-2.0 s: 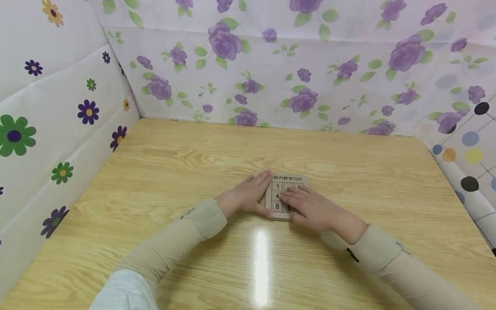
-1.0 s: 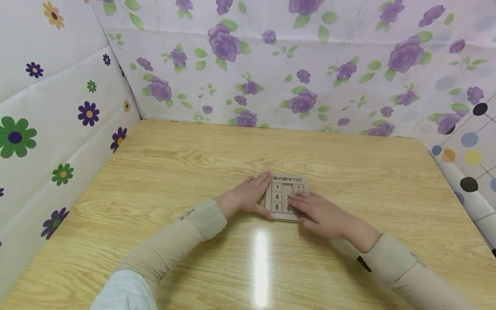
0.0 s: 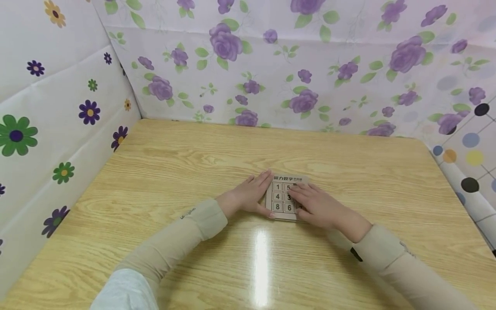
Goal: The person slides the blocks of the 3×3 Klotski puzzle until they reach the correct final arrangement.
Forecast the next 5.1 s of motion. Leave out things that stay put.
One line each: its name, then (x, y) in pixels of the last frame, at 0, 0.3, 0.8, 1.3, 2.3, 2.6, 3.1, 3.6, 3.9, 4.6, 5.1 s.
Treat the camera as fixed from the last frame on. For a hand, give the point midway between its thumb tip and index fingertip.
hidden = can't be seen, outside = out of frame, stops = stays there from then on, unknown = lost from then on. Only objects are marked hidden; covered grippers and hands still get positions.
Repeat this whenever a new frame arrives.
wooden number 3 tile: (288, 197) (288, 197) (288, 197) (288, 197) (294, 197) (300, 198) hidden hidden hidden hidden hidden
wooden number 5 tile: (288, 188) (289, 187) (289, 187) (289, 187) (289, 187) (289, 187) (288, 187) (288, 188) (288, 188) (289, 190) (289, 198)
right hand: (288, 199) (293, 203) (296, 209) (296, 201) (289, 208) (294, 207) (291, 197) (289, 197) (289, 197) (290, 199) (291, 207)

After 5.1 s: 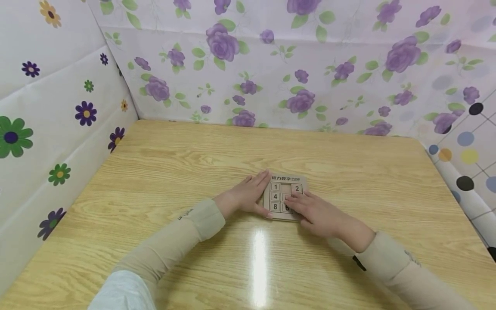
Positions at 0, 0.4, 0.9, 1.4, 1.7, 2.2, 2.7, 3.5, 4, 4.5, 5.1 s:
wooden number 3 tile: hidden (298, 199) (298, 198) (298, 198) (297, 197) (297, 192) (297, 189) stops
wooden number 5 tile: (287, 198) (287, 197) (287, 197) (287, 197) (287, 197) (287, 197) (287, 197) (287, 197) (287, 198) (297, 198) hidden
wooden number 2 tile: (297, 189) (297, 188) (289, 188) stops
right hand: (288, 207) (297, 196) (290, 195) (291, 197) (297, 202) (298, 201) (298, 197) (299, 209) (288, 206) (298, 207) (285, 203)

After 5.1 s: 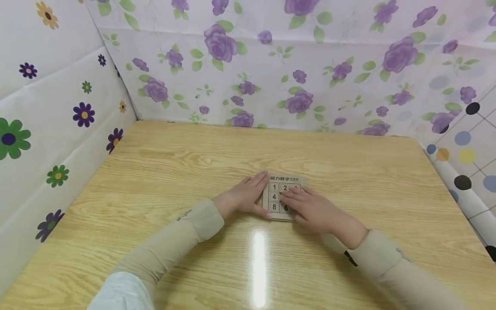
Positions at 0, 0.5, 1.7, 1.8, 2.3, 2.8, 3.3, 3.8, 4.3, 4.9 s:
wooden number 4 tile: (274, 196) (282, 198) stops
wooden number 8 tile: (274, 207) (274, 207) (274, 204) (273, 201) (274, 197) stops
wooden number 6 tile: (286, 208) (286, 208) hidden hidden hidden (285, 207) (276, 207) stops
right hand: (283, 204) (279, 204) (278, 215) (278, 212) (278, 207) (288, 214) (281, 216) (287, 215) (298, 216) (290, 216)

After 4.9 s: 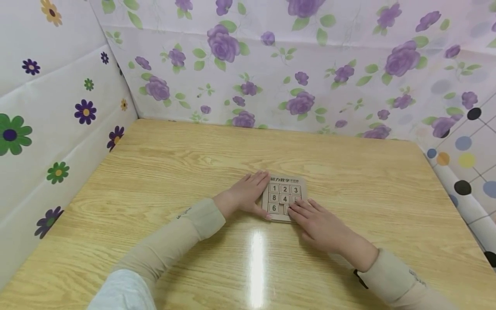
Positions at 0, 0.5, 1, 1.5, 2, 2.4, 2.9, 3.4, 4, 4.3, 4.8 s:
wooden number 5 tile: (296, 200) (296, 200) (296, 200) (296, 200) (296, 201) (297, 203) (297, 208) stops
right hand: (290, 217) (287, 218) (296, 209) (298, 210) (298, 212) (299, 215) (301, 219) (288, 207) (293, 207) (288, 207) (288, 207)

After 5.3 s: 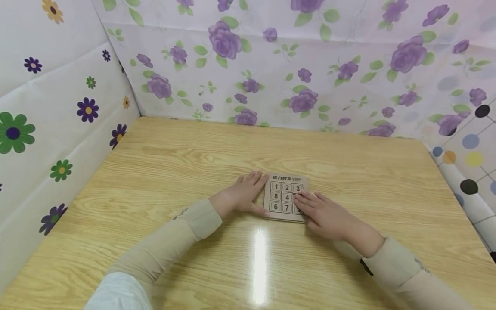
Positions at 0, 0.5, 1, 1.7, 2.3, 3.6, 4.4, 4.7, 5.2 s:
wooden number 4 tile: (287, 197) (288, 197) (298, 198) hidden hidden hidden (297, 197) stops
wooden number 8 tile: (276, 196) (276, 196) (276, 196) (276, 196) (287, 197) stops
wooden number 7 tile: (287, 208) (287, 208) (287, 208) (287, 208) (287, 208) (286, 207) (276, 206) stops
right hand: (295, 207) (290, 205) (301, 206) (279, 204) (289, 206) (288, 211) (279, 216) (282, 215) (295, 218)

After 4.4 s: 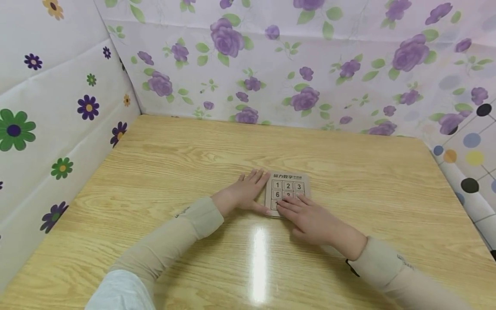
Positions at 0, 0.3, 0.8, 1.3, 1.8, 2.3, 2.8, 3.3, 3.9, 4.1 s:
wooden number 5 tile: hidden hidden (299, 207) (288, 206) stops
wooden number 4 tile: (299, 195) (299, 195) (299, 195) (299, 195) (299, 195) (299, 196) (299, 204) stops
wooden number 8 tile: (288, 195) (288, 195) (288, 195) (288, 195) (288, 195) (288, 195) (288, 195) (288, 195) (294, 196) (299, 196)
right hand: (281, 214) (284, 214) (297, 217) (287, 216) (288, 215) (291, 207) (297, 214) (295, 212) (292, 204) (297, 204)

